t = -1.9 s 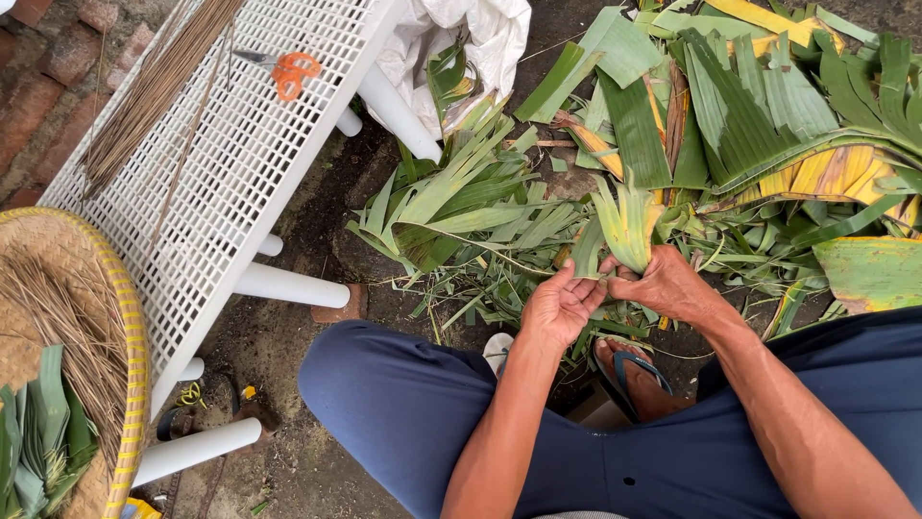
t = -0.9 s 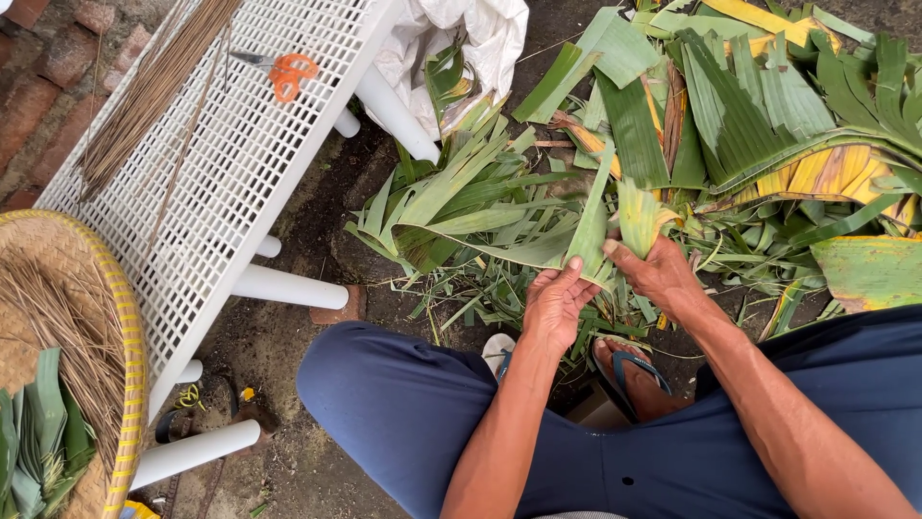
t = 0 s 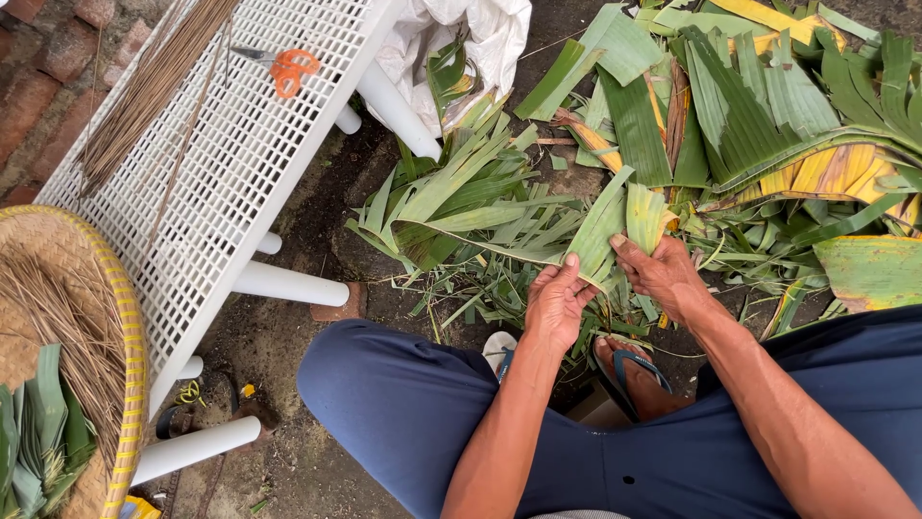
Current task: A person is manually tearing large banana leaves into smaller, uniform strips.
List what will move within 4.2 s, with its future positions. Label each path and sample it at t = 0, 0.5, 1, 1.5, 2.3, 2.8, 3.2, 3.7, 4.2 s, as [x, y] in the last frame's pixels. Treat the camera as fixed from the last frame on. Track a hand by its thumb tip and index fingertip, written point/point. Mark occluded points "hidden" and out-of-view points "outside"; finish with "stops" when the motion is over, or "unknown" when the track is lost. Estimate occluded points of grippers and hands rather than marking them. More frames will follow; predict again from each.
large split banana leaf: [497, 239] [497, 239] [496, 240] [495, 241] [493, 244] [499, 240] [507, 236] [522, 236] [501, 239]
bunch of banana leaf strips: [645, 219] [660, 215] [662, 216] [644, 222] [643, 222] [658, 216] [661, 224] [665, 235] [792, 220]
left hand: [574, 255]/[573, 261] [573, 255]/[577, 262] [582, 258]/[581, 266] [586, 260]/[584, 266] [592, 263]/[589, 265] [597, 262]/[598, 266] [574, 267]/[574, 280] [596, 263]/[598, 279] [562, 271]/[570, 272]
right hand: [621, 237]/[626, 255] [617, 239]/[623, 241] [621, 236]/[625, 235] [610, 252]/[611, 247] [609, 253]/[622, 262] [624, 234]/[633, 233] unknown

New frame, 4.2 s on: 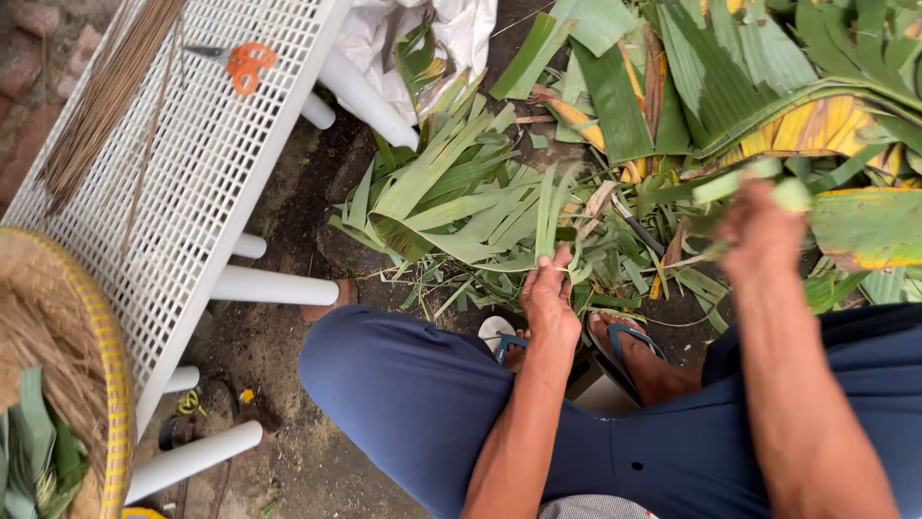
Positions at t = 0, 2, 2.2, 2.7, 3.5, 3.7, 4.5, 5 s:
large split banana leaf: [483, 228] [466, 226] [498, 229] [521, 228] [564, 186] [578, 194] [583, 204] [580, 203]
bunch of banana leaf strips: [771, 187] [673, 202] [680, 198] [641, 227] [691, 225] [664, 209] [657, 213] [653, 212]
left hand: [546, 256]/[555, 256] [560, 263]/[576, 259] [549, 255]/[571, 241] [567, 243]/[575, 248] [560, 245]/[550, 227] [572, 248]/[560, 227] [581, 252]/[569, 232] [580, 255]/[569, 235]
right hand: [734, 182]/[751, 186] [725, 232]/[712, 265] [646, 238]/[635, 246] [589, 267]/[597, 267] [641, 237]/[644, 237] [621, 242]/[625, 237] [616, 242]/[625, 245] [614, 242]/[624, 246]

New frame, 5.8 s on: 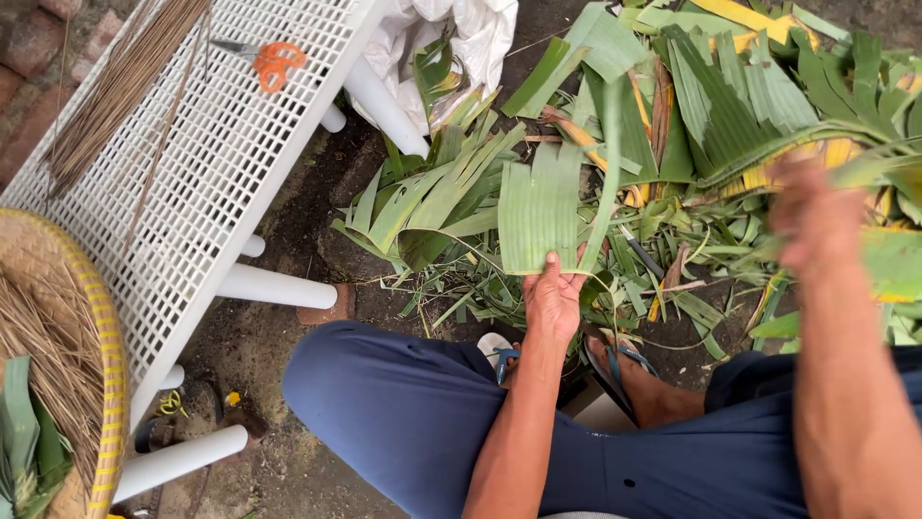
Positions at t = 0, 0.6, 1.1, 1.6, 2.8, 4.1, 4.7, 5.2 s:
large split banana leaf: [539, 213] [535, 230] [536, 223] [546, 221] [567, 207] [575, 211] [524, 220] [537, 215]
bunch of banana leaf strips: [864, 170] [677, 214] [632, 198] [700, 189] [637, 210] [692, 146] [600, 203] [654, 198]
left hand: [552, 253]/[544, 238] [549, 257]/[546, 242] [524, 261]/[533, 247] [511, 262]/[527, 249] [560, 251]/[551, 236] [558, 259]/[556, 245] [518, 253]/[519, 243] [522, 266]/[532, 258]
right hand: [793, 160]/[785, 171] [642, 218]/[654, 220] [590, 233]/[603, 233] [671, 189]/[687, 194] [601, 246]/[612, 251] [649, 169]/[674, 144] [574, 227]/[580, 240] [623, 203]/[634, 206]

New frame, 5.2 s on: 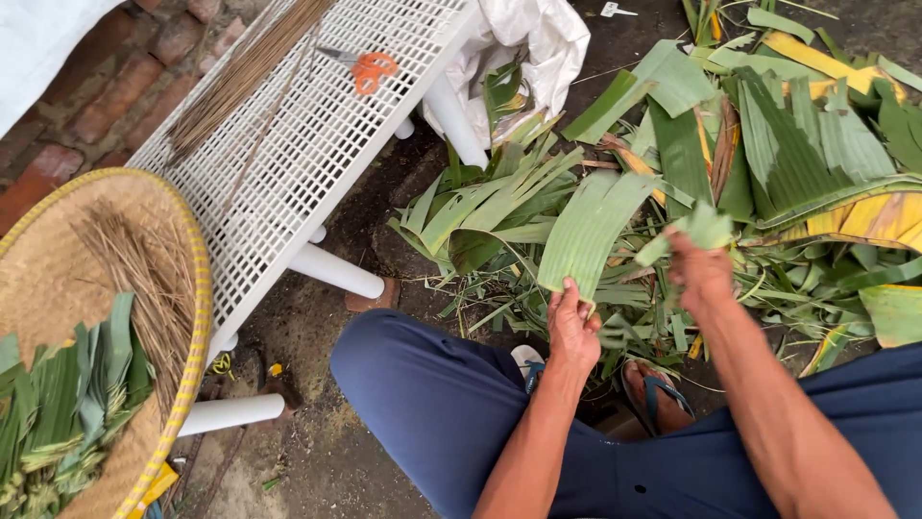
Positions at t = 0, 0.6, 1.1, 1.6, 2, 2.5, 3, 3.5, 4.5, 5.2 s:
large split banana leaf: [583, 231] [585, 232] [594, 238] [605, 231] [602, 230] [588, 245] [590, 249] [598, 237] [594, 247] [601, 237]
bunch of banana leaf strips: [703, 229] [663, 227] [649, 237] [658, 238] [661, 232] [893, 162] [663, 251] [694, 226] [666, 239] [665, 249]
left hand: [562, 277]/[573, 272] [571, 271]/[575, 266] [581, 272]/[584, 265] [597, 277]/[596, 271] [596, 278]/[595, 270] [581, 279]/[590, 273] [585, 271]/[589, 275] [597, 273]/[600, 289] [592, 276]/[593, 268] [577, 266]/[589, 258]
right hand: [671, 230]/[682, 235] [636, 245]/[634, 241] [613, 272]/[617, 265] [620, 272]/[627, 258] [620, 267]/[625, 261] [849, 144]/[874, 128] [632, 263]/[639, 276] [659, 250]/[671, 261] [617, 270]/[617, 278] [647, 249]/[634, 271]

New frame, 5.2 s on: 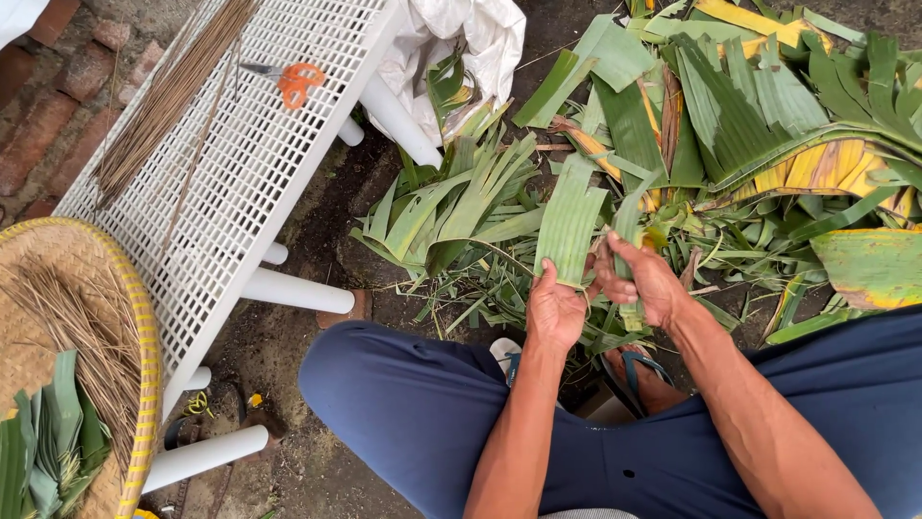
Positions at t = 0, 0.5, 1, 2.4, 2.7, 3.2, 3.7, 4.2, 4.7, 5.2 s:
large split banana leaf: [568, 223] [541, 228] [541, 236] [585, 225] [584, 225] [579, 223] [591, 235] [513, 237] [521, 241] [548, 244]
bunch of banana leaf strips: [628, 231] [608, 231] [713, 203] [639, 211] [636, 211] [631, 210] [687, 198] [855, 224] [668, 203] [648, 207]
left hand: [546, 255]/[558, 246] [507, 262]/[536, 261] [517, 258]/[532, 249] [576, 271]/[572, 262] [572, 270]/[568, 261] [568, 269]/[564, 260] [572, 270]/[572, 255] [513, 270]/[527, 259] [516, 271]/[536, 262] [530, 262]/[545, 277]
right hand: [612, 232]/[601, 255] [592, 252]/[589, 276] [661, 210]/[658, 233] [599, 255]/[610, 259] [595, 262]/[606, 259] [586, 266]/[598, 272] [635, 218]/[649, 214] [840, 183]/[836, 188] [606, 246]/[611, 263] [598, 243]/[606, 253]

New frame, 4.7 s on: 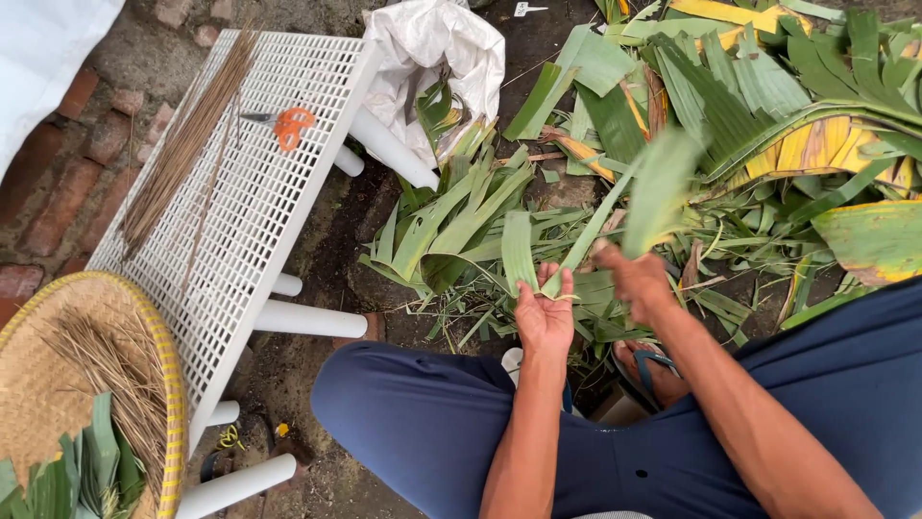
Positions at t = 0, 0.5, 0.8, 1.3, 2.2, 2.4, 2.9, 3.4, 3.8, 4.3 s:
large split banana leaf: [517, 249] [543, 251] [536, 246] [558, 245] [509, 240] [511, 239] [525, 242] [527, 245] stops
bunch of banana leaf strips: [657, 202] [639, 207] [764, 195] [652, 226] [665, 213] [637, 205] [657, 209] [668, 207] [673, 203] [675, 201]
left hand: [515, 280]/[534, 269] [527, 269]/[544, 284] [529, 274]/[540, 289] [551, 272]/[560, 284] [550, 263]/[591, 286] [557, 257]/[592, 279] [569, 272]/[564, 254] [577, 280]/[565, 262] stops
right hand: [600, 249]/[606, 265] [592, 246]/[602, 255] [727, 174]/[738, 186] [639, 241]/[631, 229] [618, 248]/[623, 243] [600, 273]/[605, 265] [610, 247]/[625, 258] [619, 233]/[629, 237] [625, 228]/[634, 230] [631, 227]/[638, 231]

